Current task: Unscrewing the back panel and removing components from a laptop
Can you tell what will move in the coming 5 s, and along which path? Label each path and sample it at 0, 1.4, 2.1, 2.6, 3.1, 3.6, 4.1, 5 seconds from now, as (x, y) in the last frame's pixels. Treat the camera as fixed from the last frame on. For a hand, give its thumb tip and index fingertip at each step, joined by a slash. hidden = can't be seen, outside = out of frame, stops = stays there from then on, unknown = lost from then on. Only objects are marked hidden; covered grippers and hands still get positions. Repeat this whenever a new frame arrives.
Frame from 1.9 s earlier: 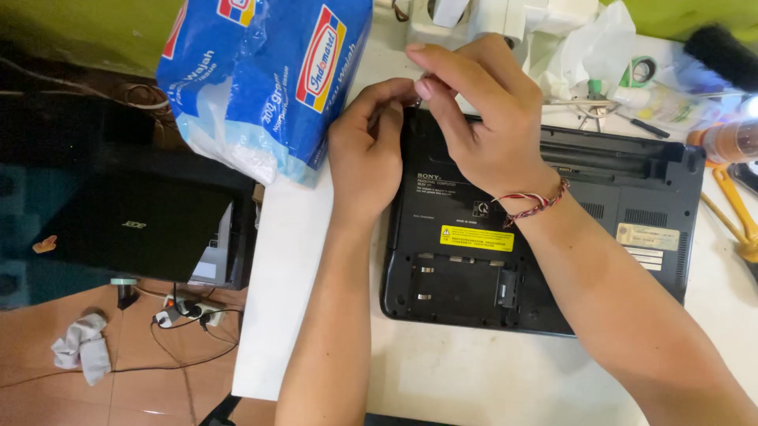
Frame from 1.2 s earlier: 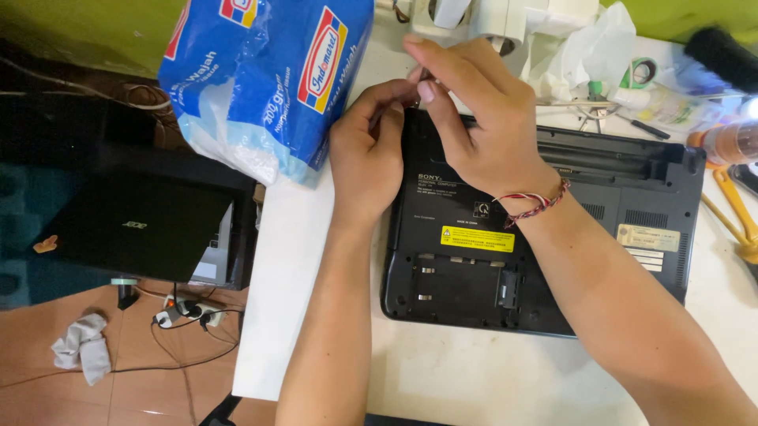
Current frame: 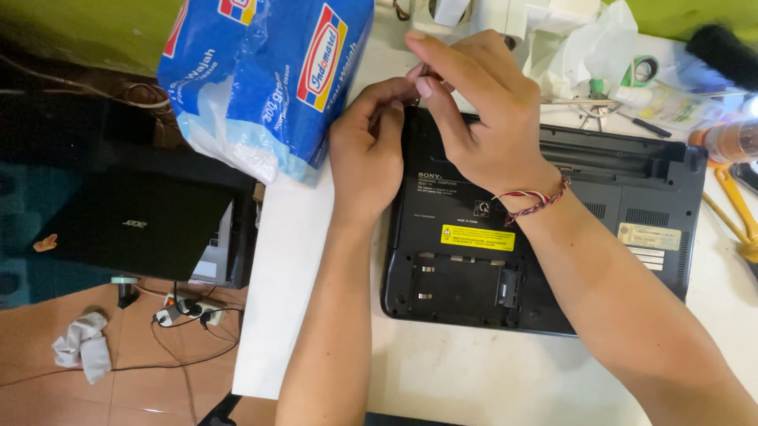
small silver precision screwdriver: (423, 75) (421, 81) (426, 80) (583, 33) (667, 192) outside outside outside
left hand: (391, 105)/(413, 81) (393, 105)/(412, 85) (393, 106)/(414, 86) (410, 114)/(433, 102) (409, 104)/(426, 94) (554, 173)/(580, 176) outside outside
right hand: (427, 72)/(410, 42) (413, 76)/(409, 58) (414, 76)/(413, 54) outside/(628, 9) (670, 181)/(710, 159) outside outside outside

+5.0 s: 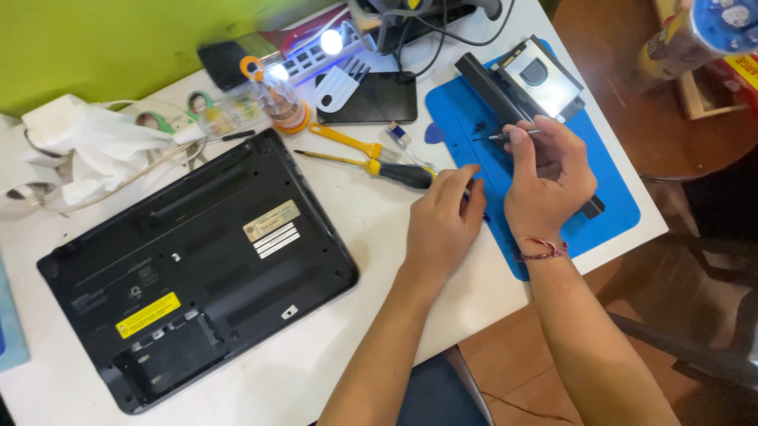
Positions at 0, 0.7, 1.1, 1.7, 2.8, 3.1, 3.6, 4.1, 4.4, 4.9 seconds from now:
small silver precision screwdriver: (505, 136) (173, 201) (114, 225) (129, 228) (129, 226) (132, 232) (96, 259) stops
left hand: (478, 178)/(478, 164) (65, 284)/(79, 267) (42, 259)/(58, 246) (71, 256)/(81, 245) stops
right hand: (519, 125)/(537, 118) (179, 192)/(182, 171) (110, 214)/(108, 187) (124, 216)/(123, 192) (121, 213)/(124, 191) (131, 223)/(123, 202) (101, 254)/(87, 249) (104, 252)/(78, 251) (111, 245)/(71, 243) (105, 248)/(70, 240)

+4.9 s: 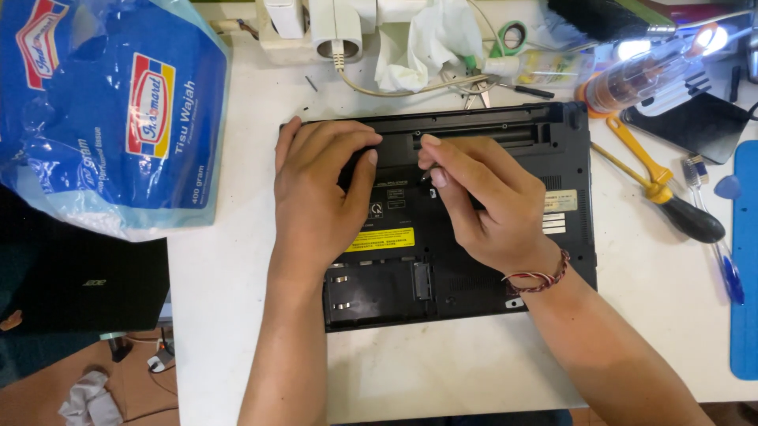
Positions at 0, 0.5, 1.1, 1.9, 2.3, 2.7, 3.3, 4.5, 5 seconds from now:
right hand: (443, 166)/(428, 143) (450, 160)/(429, 155) (443, 163)/(430, 152) (426, 169)/(430, 164) (436, 175)/(419, 166) (426, 176)/(425, 174) (428, 169)/(435, 166) (431, 170)/(434, 165) (423, 177)/(434, 168)

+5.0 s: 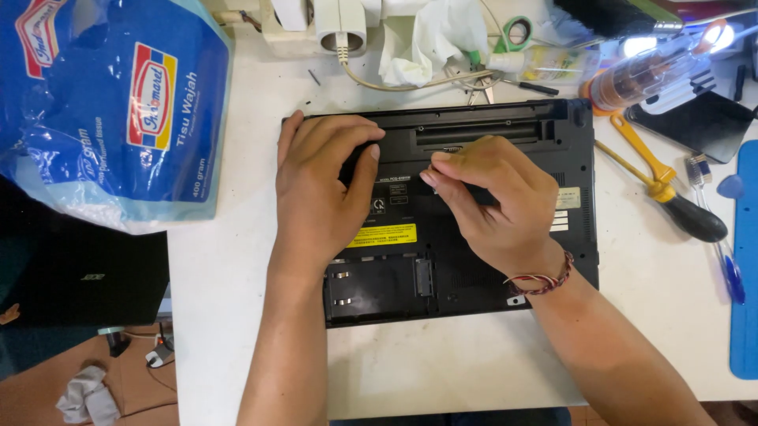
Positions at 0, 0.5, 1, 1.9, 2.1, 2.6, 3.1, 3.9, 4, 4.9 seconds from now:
small silver precision screwdriver: (434, 169) (433, 165) (437, 165) (464, 153) (496, 128) (512, 141) outside outside outside outside
left hand: (368, 147)/(382, 139) (367, 148)/(380, 138) (367, 147)/(380, 137) (381, 151)/(387, 145) (413, 181)/(393, 138) (400, 158)/(386, 132) (514, 177)/(502, 195) outside outside (697, 203)/(744, 182)
right hand: (427, 173)/(438, 163) (437, 163)/(435, 153) (430, 165)/(444, 155) (471, 146)/(502, 128) (511, 116)/(545, 89) (529, 125)/(555, 94) outside outside outside outside

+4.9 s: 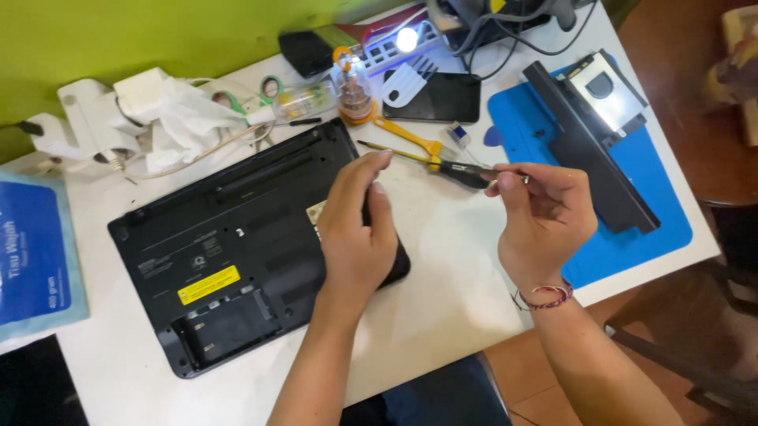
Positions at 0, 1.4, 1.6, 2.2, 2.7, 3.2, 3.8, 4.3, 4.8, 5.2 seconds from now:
small silver precision screwdriver: (502, 180) (388, 148) (388, 147) (388, 151) (379, 161) (374, 162) (364, 164) (336, 163) (338, 151) (332, 152)
left hand: (376, 178)/(390, 153) (323, 170)/(329, 151) (323, 170)/(329, 151) (330, 173)/(331, 153) (340, 178)/(342, 175) (329, 174)/(330, 161) stops
right hand: (508, 174)/(526, 170) (406, 130)/(414, 123) (407, 129)/(416, 125) (402, 133)/(413, 131) (398, 147)/(409, 148) (394, 152)/(401, 149) (377, 158)/(386, 152) (348, 153)/(333, 145) (353, 143)/(336, 118) (338, 150)/(333, 137)

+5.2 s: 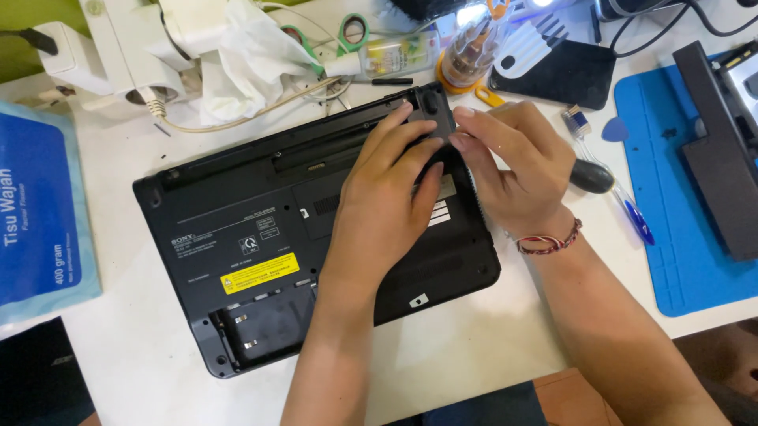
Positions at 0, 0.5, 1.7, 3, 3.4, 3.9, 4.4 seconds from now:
right hand: (462, 131)/(467, 114) (490, 121)/(482, 105) (481, 135)/(492, 116) (467, 131)/(485, 126) (462, 130)/(484, 122) (463, 134)/(484, 130) (474, 134)/(481, 129)

